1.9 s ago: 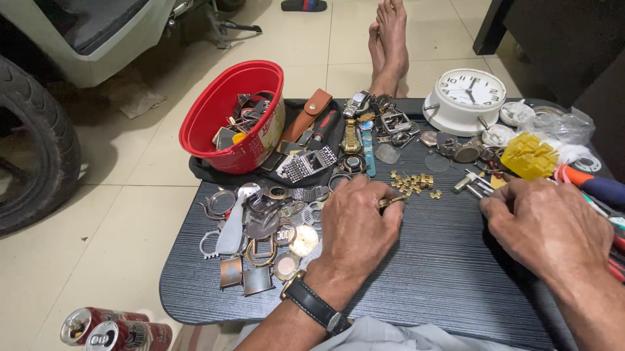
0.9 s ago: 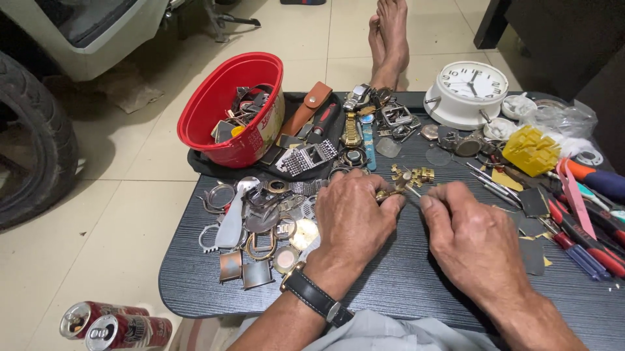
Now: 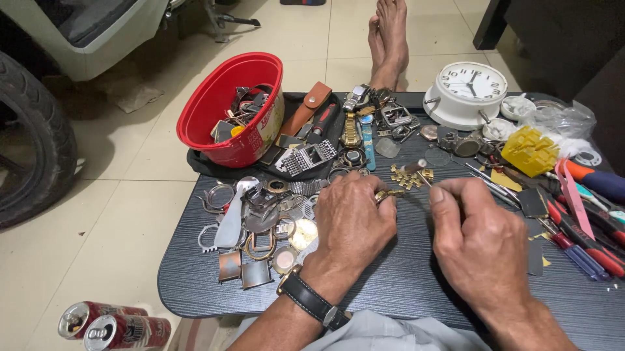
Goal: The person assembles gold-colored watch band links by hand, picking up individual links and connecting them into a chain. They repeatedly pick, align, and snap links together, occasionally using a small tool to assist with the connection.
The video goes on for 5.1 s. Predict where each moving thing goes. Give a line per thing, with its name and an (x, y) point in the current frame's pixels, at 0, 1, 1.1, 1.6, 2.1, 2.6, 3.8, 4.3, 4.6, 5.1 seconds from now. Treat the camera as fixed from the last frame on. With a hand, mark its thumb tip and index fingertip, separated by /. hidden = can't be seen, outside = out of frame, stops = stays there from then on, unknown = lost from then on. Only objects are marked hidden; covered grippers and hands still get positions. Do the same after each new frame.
gold watch with blue dial: (386, 195) (387, 194) (388, 194) (389, 189) (389, 182) (407, 188) (388, 182) stops
small metal hammer: (427, 181) (431, 180) (425, 188) (466, 169) (457, 171) (531, 224) stops
left hand: (387, 201)/(381, 196) (391, 201)/(385, 194) (391, 200)/(385, 192) (397, 182)/(400, 171) (402, 187)/(401, 177) (413, 197)/(409, 182) (394, 177)/(398, 181) (389, 175)/(390, 183) stops
right hand: (440, 196)/(443, 196) (445, 198)/(445, 200) (437, 203)/(441, 206) (481, 180)/(491, 181) (463, 183)/(465, 178) (434, 186)/(433, 174) (445, 190)/(448, 181) (418, 187)/(422, 186) (430, 183)/(436, 176) (433, 193)/(445, 197)

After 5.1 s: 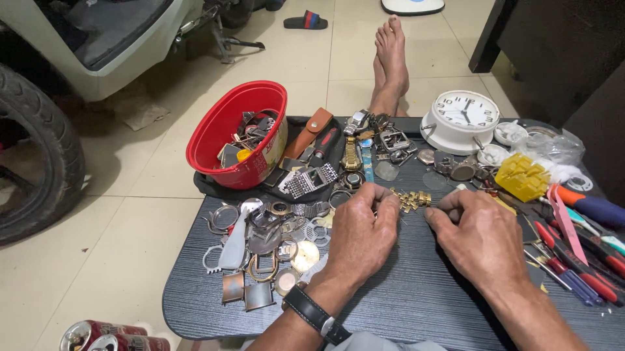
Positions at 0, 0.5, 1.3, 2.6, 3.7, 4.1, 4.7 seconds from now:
gold watch with blue dial: (389, 204) (399, 220) (389, 216) (391, 217) (392, 218) (394, 219) (410, 217)
gold band link segment: hidden hidden hidden (440, 207) (439, 200) (439, 197) (421, 210)
left hand: (393, 201)/(392, 210) (393, 202)/(399, 210) (375, 191)/(383, 191) (381, 193)/(386, 191) (382, 192)/(389, 192) (387, 192)/(392, 194) (405, 209)/(405, 205)
right hand: (431, 216)/(443, 221) (436, 208)/(433, 195) (446, 208)/(436, 192) (431, 221)/(432, 213) (435, 216)/(435, 212) (448, 204)/(443, 196) (430, 222)/(427, 217)

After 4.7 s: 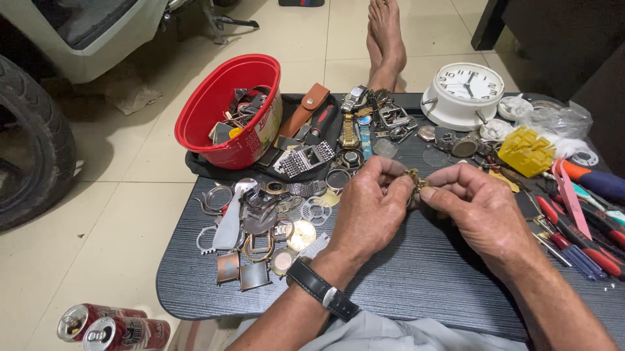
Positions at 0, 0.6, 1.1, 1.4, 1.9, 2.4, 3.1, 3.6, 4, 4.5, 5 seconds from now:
gold watch with blue dial: (409, 191) (409, 193) (409, 192) (407, 193) (400, 191) (397, 189) (391, 192) (384, 185) (406, 193) (405, 201) (400, 214)
gold band link segment: (421, 185) (422, 187) (416, 189) (414, 188) (426, 184) (436, 205) (436, 205) hidden hidden hidden hidden
small gold band link: hidden hidden hidden hidden hidden (437, 176) (419, 178) (406, 179) (415, 170) (409, 176) (408, 176)
left hand: (405, 182)/(405, 179) (410, 187)/(406, 181) (403, 181)/(398, 176) (401, 181)/(397, 174) (394, 178)/(394, 170) (392, 176)/(393, 168) (388, 173)/(390, 156) (380, 166)/(376, 145) (401, 186)/(399, 169) (402, 190)/(403, 173) (403, 189)/(406, 187)
right hand: (429, 197)/(426, 192) (430, 201)/(429, 195) (420, 207)/(415, 195) (419, 201)/(419, 202) (438, 192)/(424, 181) (451, 203)/(440, 198) (445, 173)/(446, 167) (410, 194)/(407, 186) (428, 172)/(427, 159) (421, 185)/(414, 170) (417, 190)/(415, 180)

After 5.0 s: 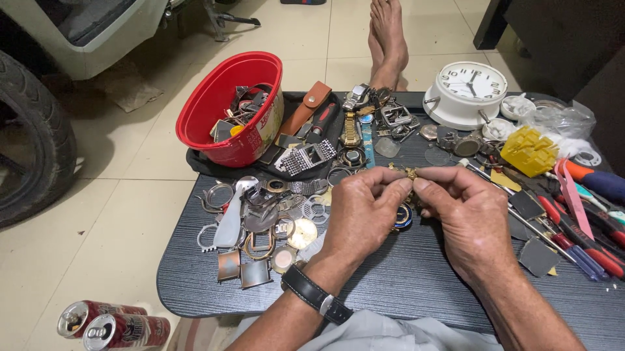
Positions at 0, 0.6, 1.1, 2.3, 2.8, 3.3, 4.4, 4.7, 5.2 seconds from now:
gold watch with blue dial: (402, 214) (391, 201) stops
left hand: (405, 188)/(409, 186) (384, 173)/(386, 173) (385, 174)/(389, 177) (386, 173)/(388, 175) (382, 170)/(386, 170) (383, 171)/(387, 170) (388, 173)/(390, 175) (388, 174)/(390, 175) (380, 172)/(384, 171)
right hand: (420, 189)/(417, 179) (429, 193)/(435, 189) (431, 187)/(433, 194) (423, 191)/(418, 181) (414, 168)/(414, 169) (415, 166)/(415, 166) (425, 174)/(420, 175) (424, 181)/(416, 179) (413, 176)/(423, 182)

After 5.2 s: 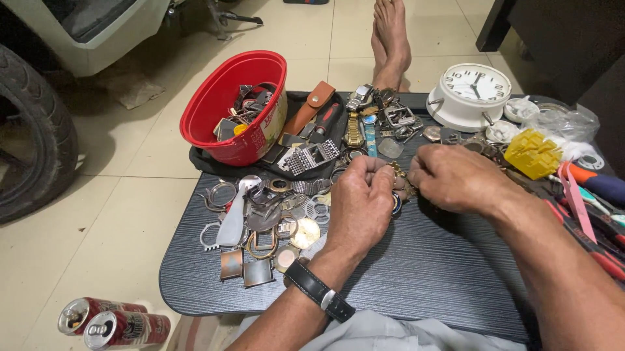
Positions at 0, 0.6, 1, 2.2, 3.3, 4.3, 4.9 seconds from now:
left hand: (383, 173)/(387, 172) (382, 170)/(387, 172) (390, 175)/(394, 177) (399, 179)/(402, 180) (397, 179)/(402, 186) stops
right hand: (415, 177)/(425, 184) (418, 178)/(426, 182) (431, 173)/(422, 158) (453, 179)/(459, 161) (426, 185)/(433, 172) stops

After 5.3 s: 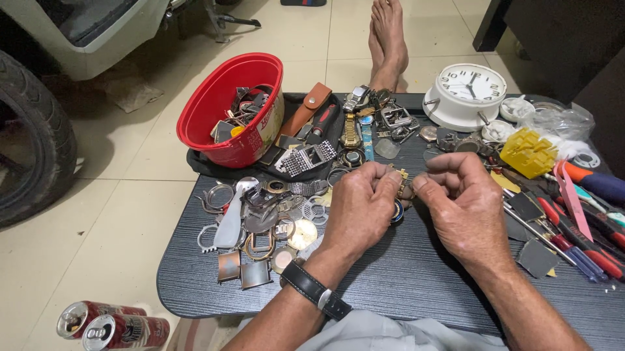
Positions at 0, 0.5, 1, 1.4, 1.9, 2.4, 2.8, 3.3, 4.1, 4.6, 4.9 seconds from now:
gold watch with blue dial: (397, 209) (400, 205) (399, 202) (396, 208) (399, 186) (396, 191) (394, 195) (391, 200) (393, 197) hidden hidden
small metal hammer: (514, 215) (514, 215) (514, 215) (514, 215) (514, 215) (514, 215) (469, 178) (455, 168) (436, 181) (464, 170) (507, 164)
left hand: (396, 178)/(399, 188) (395, 178)/(396, 192) (395, 178)/(396, 191) (400, 179)/(403, 188) (409, 190)/(414, 176) (396, 181)/(397, 188) (398, 196)/(390, 203) (398, 201)/(391, 205) (402, 203)/(392, 206) (397, 196)/(394, 201) (396, 194)/(391, 201)
right hand: (421, 186)/(430, 171) (417, 187)/(427, 178) (418, 188)/(428, 175) (415, 187)/(417, 174) (419, 183)/(415, 173) (476, 180)/(486, 175) (482, 187)/(490, 198) (472, 181)/(474, 180) (454, 200)/(455, 200) (484, 187)/(485, 186) (523, 172)/(526, 174)

